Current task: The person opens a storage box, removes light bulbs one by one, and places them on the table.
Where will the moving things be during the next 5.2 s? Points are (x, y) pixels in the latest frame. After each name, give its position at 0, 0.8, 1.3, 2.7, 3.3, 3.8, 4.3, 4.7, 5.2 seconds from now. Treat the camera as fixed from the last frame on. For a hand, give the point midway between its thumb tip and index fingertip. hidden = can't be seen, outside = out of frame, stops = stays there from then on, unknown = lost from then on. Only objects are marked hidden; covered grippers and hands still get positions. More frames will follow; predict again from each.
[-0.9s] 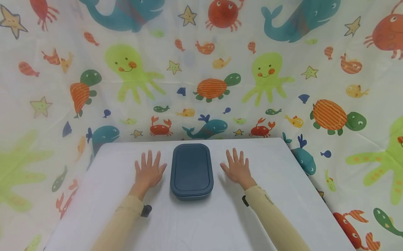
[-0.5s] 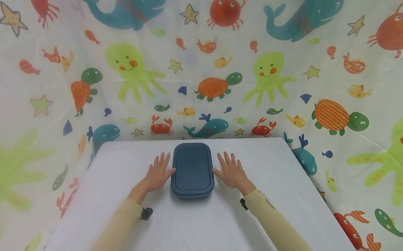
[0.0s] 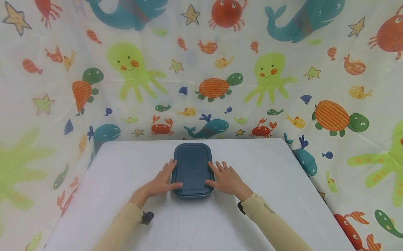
dark blue box lid: (193, 169) (193, 169) hidden (177, 167) (164, 168) (156, 173) (151, 176) (148, 177) (143, 183)

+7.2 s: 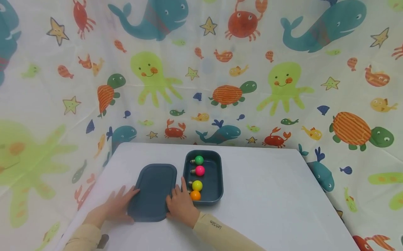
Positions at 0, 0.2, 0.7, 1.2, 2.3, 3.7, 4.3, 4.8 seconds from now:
left hand: (132, 207) (136, 201) (160, 187) (186, 188) (182, 184) (181, 183) unknown
right hand: (165, 208) (165, 203) (171, 186) (192, 169) (203, 157) (199, 156) (198, 157) (197, 158)

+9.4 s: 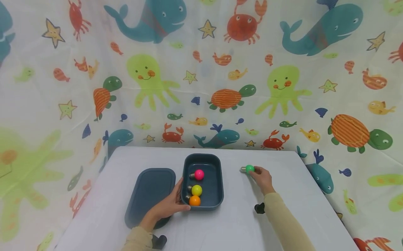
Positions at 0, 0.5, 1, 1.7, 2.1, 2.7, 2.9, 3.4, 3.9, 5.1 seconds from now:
right hand: (249, 170) (248, 170) (252, 168) (223, 155) (207, 161) (201, 168) (200, 169) (200, 174) (197, 175) (196, 174)

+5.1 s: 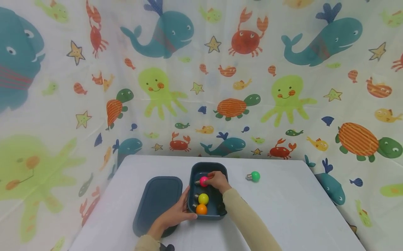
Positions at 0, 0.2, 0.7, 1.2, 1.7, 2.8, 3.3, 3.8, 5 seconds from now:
pink light bulb: (203, 181) (203, 181) (207, 182) (212, 173) (222, 171) (245, 171) (254, 175) (257, 179) (256, 183)
right hand: (202, 180) (202, 180) (204, 180) (211, 170) (221, 168) (246, 169) (255, 173) (258, 177) (260, 175)

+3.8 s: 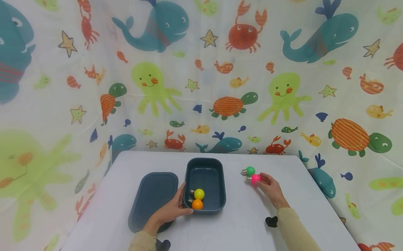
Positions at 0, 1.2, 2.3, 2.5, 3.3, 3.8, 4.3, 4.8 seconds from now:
right hand: (256, 178) (258, 175) (231, 161) (226, 160) (207, 164) (198, 171) (194, 178) (193, 187)

